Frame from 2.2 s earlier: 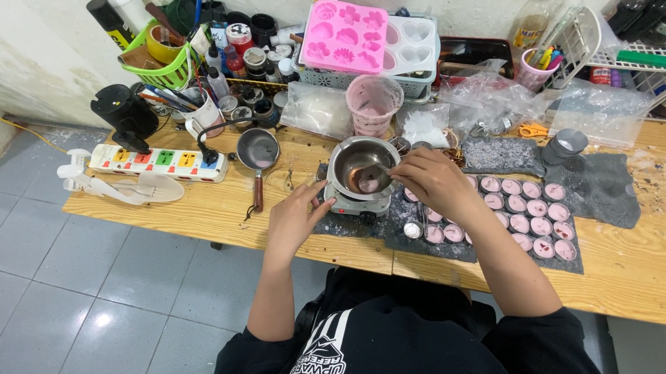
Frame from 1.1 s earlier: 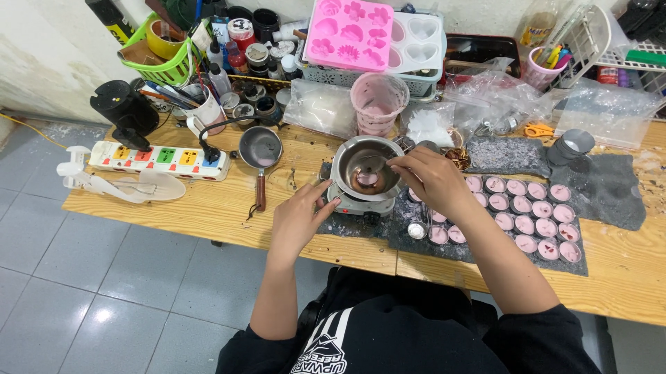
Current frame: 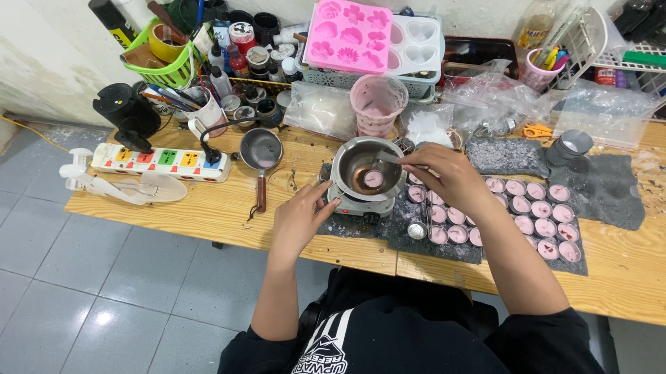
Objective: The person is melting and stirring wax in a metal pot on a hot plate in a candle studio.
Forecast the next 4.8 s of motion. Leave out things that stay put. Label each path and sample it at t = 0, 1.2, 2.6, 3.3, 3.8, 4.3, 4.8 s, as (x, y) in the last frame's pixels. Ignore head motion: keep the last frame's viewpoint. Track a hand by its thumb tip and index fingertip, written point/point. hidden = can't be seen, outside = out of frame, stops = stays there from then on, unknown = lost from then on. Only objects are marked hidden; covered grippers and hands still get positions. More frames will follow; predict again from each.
metal spoon: (392, 159) (387, 174) (393, 167) (387, 163) (384, 174) stops
right hand: (405, 174)/(399, 162) (395, 180)/(394, 173) (432, 149)/(423, 154) (402, 171)/(402, 163) (400, 177)/(398, 171) (400, 177)/(399, 170) (394, 182)/(392, 175)

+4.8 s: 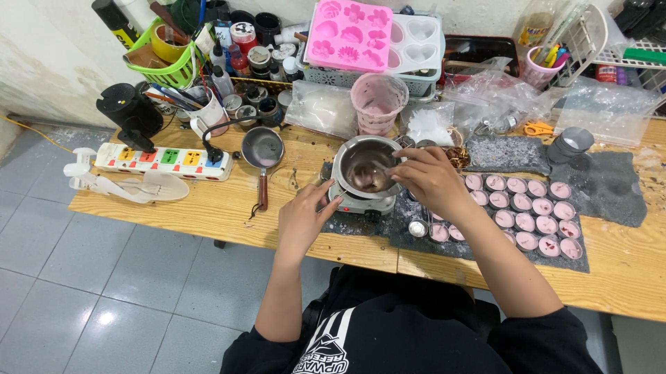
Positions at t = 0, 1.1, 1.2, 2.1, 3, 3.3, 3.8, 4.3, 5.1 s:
metal spoon: (383, 168) (389, 162) (383, 169) (386, 175) (394, 179) (394, 158) (390, 159) (392, 165) (389, 177)
partly melted pink wax disc: (364, 180) (367, 183) (368, 183) (367, 178) (370, 173) (370, 175) (370, 174) (370, 175) (370, 162)
right hand: (395, 180)/(394, 173) (410, 173)/(407, 168) (408, 177)/(405, 171) (399, 179)/(398, 174) (430, 155)/(419, 163) (423, 152)/(418, 152) (406, 172)/(405, 165) (412, 173)/(412, 167) (411, 177)/(410, 174)

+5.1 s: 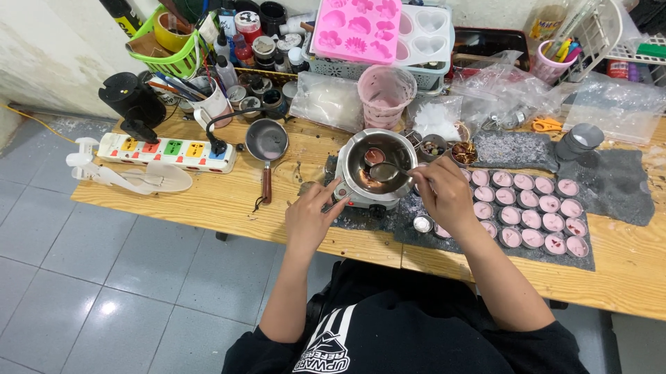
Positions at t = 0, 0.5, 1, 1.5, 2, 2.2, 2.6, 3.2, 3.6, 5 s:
metal spoon: (393, 172) (392, 169) (379, 185) (387, 191) stops
metal tweezers: (433, 213) (433, 213) (433, 213) (433, 213) (437, 204) (437, 201) (433, 156) (395, 157) (406, 150) (439, 184)
right hand: (415, 172)/(414, 169) (411, 185)/(411, 180) (401, 212)/(395, 201) (442, 180)/(452, 178) (427, 207)/(444, 207) (430, 202)/(447, 208) (443, 163)/(448, 153) (402, 161)/(406, 157) (416, 153)/(418, 149) (445, 189)/(447, 185)

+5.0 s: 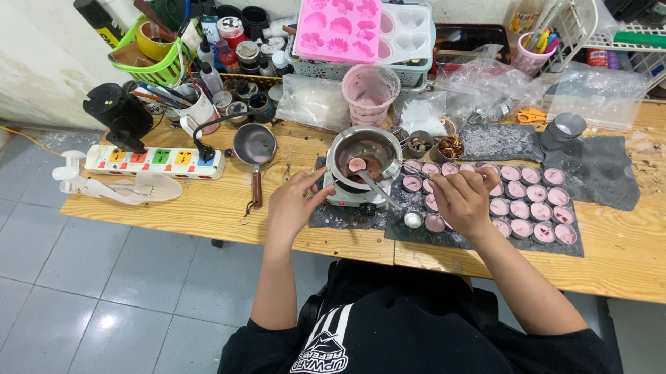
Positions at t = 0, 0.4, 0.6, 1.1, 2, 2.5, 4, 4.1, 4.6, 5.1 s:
metal spoon: (375, 186) (375, 186) (375, 186) (375, 186) (375, 186) (375, 186) (376, 182) (368, 174) (383, 168) (383, 173)
metal tweezers: (420, 175) (421, 174) (425, 177) (442, 192) (435, 176) (404, 150) hidden hidden hidden hidden
pink tealight wax disc: (412, 183) (412, 183) (412, 183) (412, 183) (414, 178) (383, 156) (370, 160) (370, 160) (366, 154) (369, 163)
right hand: (432, 181)/(433, 176) (433, 181)/(435, 176) (435, 181)/(436, 179) (459, 195)/(453, 190) (446, 179)/(450, 179) (414, 153)/(417, 151) (385, 210)/(387, 178) (382, 194)/(379, 183) (400, 169)/(404, 165) (420, 152)/(409, 158)

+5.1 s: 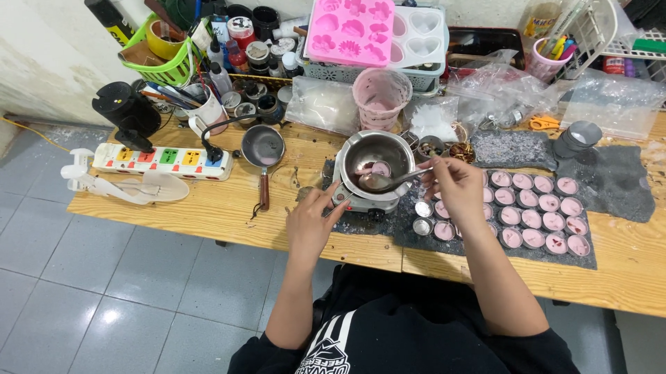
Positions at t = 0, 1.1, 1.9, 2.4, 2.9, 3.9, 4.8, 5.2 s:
metal spoon: (393, 180) (390, 170) (387, 175) (398, 175) (395, 160) (390, 173) (389, 159) (392, 157)
right hand: (433, 160)/(421, 166) (409, 169)/(410, 166) (419, 166)/(414, 167) (415, 174)/(418, 174) (428, 162)/(422, 159) (406, 171)/(403, 166) stops

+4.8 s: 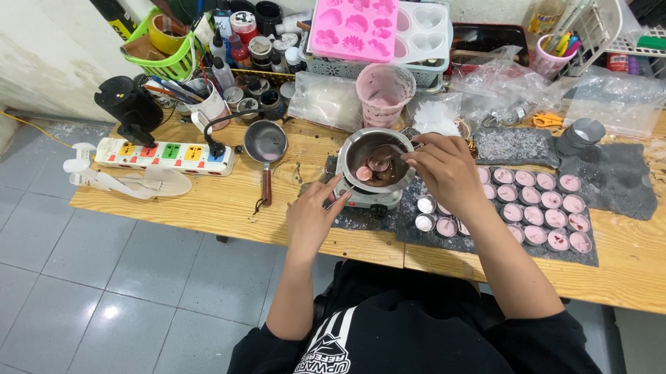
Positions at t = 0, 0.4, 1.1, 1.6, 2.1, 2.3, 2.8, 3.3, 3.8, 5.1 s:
metal spoon: (391, 153) (394, 151) (385, 161) (392, 172) (398, 160) (391, 160) (393, 159) (390, 162) (387, 172) (398, 154)
partly melted pink wax disc: (363, 173) (365, 178) (381, 179) (368, 165) (364, 172) (370, 173) (370, 175) (368, 172) (370, 169) (372, 177)
right hand: (409, 163)/(408, 158) (412, 162)/(409, 156) (404, 168)/(401, 162) (408, 176)/(406, 173) (427, 148)/(421, 152) (419, 154)/(414, 154) (410, 166)/(409, 162) (400, 176)/(400, 169) (400, 184)/(394, 172) (439, 140)/(431, 144)

